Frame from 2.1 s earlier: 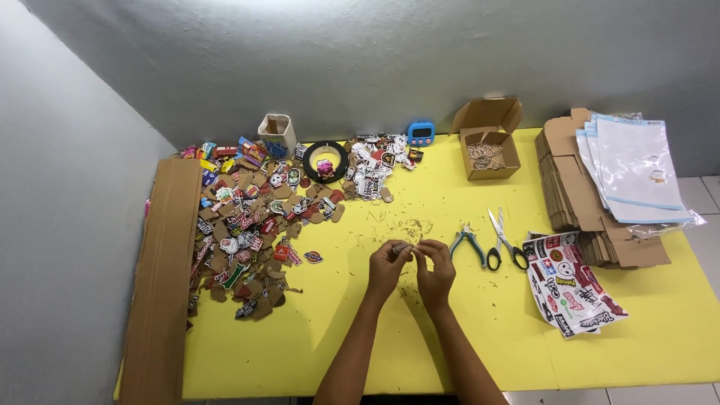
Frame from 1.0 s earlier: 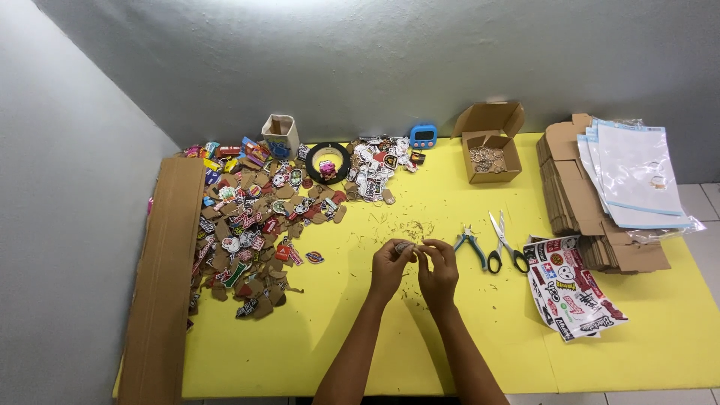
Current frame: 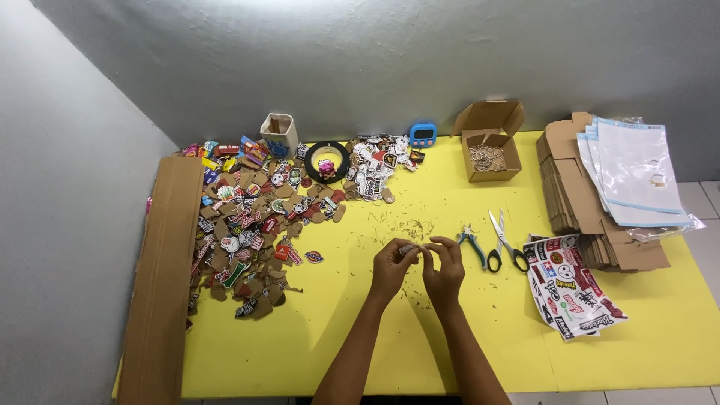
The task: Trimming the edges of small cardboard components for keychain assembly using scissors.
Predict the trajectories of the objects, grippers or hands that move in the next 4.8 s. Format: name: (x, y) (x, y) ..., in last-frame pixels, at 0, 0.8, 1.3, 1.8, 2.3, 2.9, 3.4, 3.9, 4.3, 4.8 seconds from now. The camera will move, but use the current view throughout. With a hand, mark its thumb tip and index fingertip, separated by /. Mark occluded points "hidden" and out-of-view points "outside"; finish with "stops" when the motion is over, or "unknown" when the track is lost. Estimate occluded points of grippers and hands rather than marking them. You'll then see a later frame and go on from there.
white sticker-faced cardboard charm: (407, 249) (407, 245) (401, 242) (401, 243) (388, 254) (382, 249) stops
left hand: (416, 250)/(416, 247) (416, 246)/(417, 244) (411, 241)/(410, 240) (411, 243)/(409, 240) (399, 255)/(396, 250) (370, 229)/(350, 215) (365, 232)/(354, 227) (369, 231)/(356, 231) (368, 232)/(356, 230) (369, 232)/(352, 222)
right hand: (423, 245)/(424, 248) (424, 244)/(425, 247) (425, 250)/(425, 253) (438, 243)/(440, 237) (430, 245)/(431, 241) (461, 202)/(465, 195) (484, 164)/(487, 161) (488, 151)/(484, 149) (495, 143)/(491, 138) (488, 144)/(485, 139)

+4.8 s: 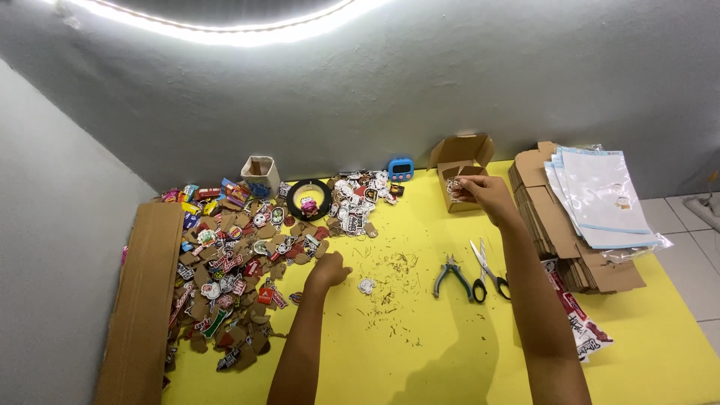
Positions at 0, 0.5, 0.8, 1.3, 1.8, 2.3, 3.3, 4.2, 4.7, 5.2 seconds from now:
teal-handled pliers: (452, 272) (452, 272) (452, 272) (452, 272) (452, 272) (452, 272) (448, 273) (401, 292) stops
small metal keychain ring: (456, 182) (447, 204) (414, 239) (396, 270) (390, 281) (382, 287) stops
left hand: (353, 272)/(336, 261) (350, 267)/(335, 256) (407, 269)/(394, 254) (395, 277)/(395, 272) (391, 288)/(387, 281) (382, 291)/(376, 283) (380, 289)/(376, 283) (380, 286)/(373, 286) (379, 285)/(370, 288) (379, 286)/(370, 281)
right hand: (460, 182)/(457, 177) (453, 204)/(445, 200) (421, 238)/(415, 234) (403, 271)/(396, 266) (393, 292)/(389, 280) (387, 291)/(383, 288) (432, 287)/(463, 273) (391, 303)/(406, 288) stops

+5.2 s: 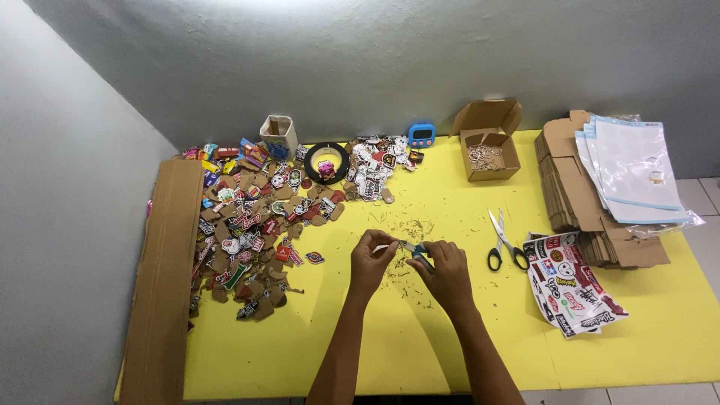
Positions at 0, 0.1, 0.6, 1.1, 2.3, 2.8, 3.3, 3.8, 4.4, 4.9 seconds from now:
left hand: (397, 245)/(389, 240) (397, 246)/(388, 239) (397, 249)/(384, 240) (397, 244)/(384, 236) (397, 238)/(397, 237) stops

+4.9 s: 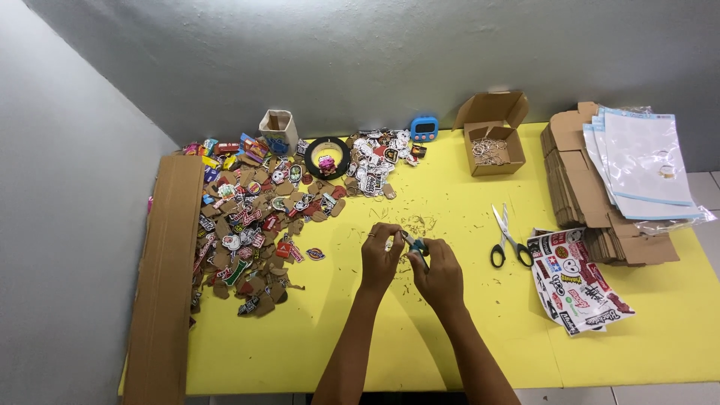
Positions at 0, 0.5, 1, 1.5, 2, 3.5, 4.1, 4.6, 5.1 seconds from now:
teal-handled pliers: (417, 245) (417, 247) (429, 239) (439, 234) (498, 169) (510, 125) (485, 144) (494, 137) (510, 128)
left hand: (398, 232)/(401, 234) (396, 232)/(401, 236) (398, 232)/(401, 234) (409, 233)/(411, 232) (374, 229)/(359, 218) stops
right hand: (406, 255)/(421, 246) (408, 253)/(420, 248) (427, 245)/(420, 244) (424, 240)/(426, 233) (493, 175)/(492, 174) (493, 136)/(495, 132) (484, 156)/(485, 145) (488, 148)/(488, 142) (491, 140)/(492, 138)

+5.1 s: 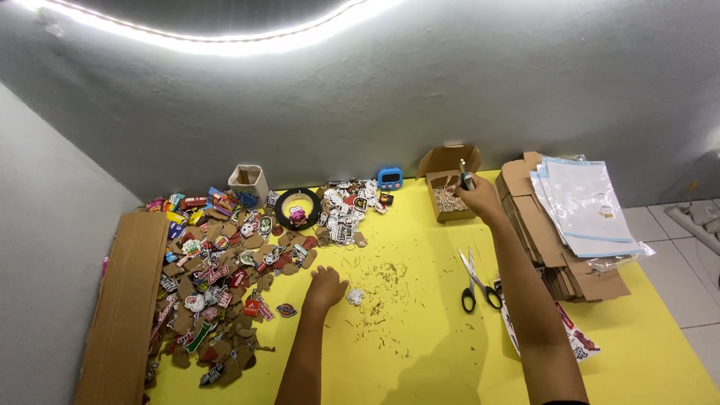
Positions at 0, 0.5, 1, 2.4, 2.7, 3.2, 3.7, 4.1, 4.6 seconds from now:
teal-handled pliers: (466, 180) (446, 207) (434, 238) (430, 253) (429, 256) (408, 271) stops
small metal keychain ring: (453, 188) (422, 218) (401, 245) (394, 260) (395, 261) (385, 269) stops
left hand: (347, 280)/(331, 269) (349, 282)/(334, 273) (405, 263)/(395, 248) (393, 267)/(389, 262) (390, 267)/(387, 263) (386, 272)/(382, 268) (385, 275)/(376, 264) (383, 275)/(379, 270) (381, 276)/(380, 273)
right hand: (450, 192)/(451, 189) (430, 217)/(434, 217) (408, 246)/(418, 248) (404, 260)/(413, 259) (403, 263)/(407, 259) (391, 272)/(388, 271) (387, 275)/(389, 273) (389, 276)/(391, 273) (389, 277)/(394, 276)

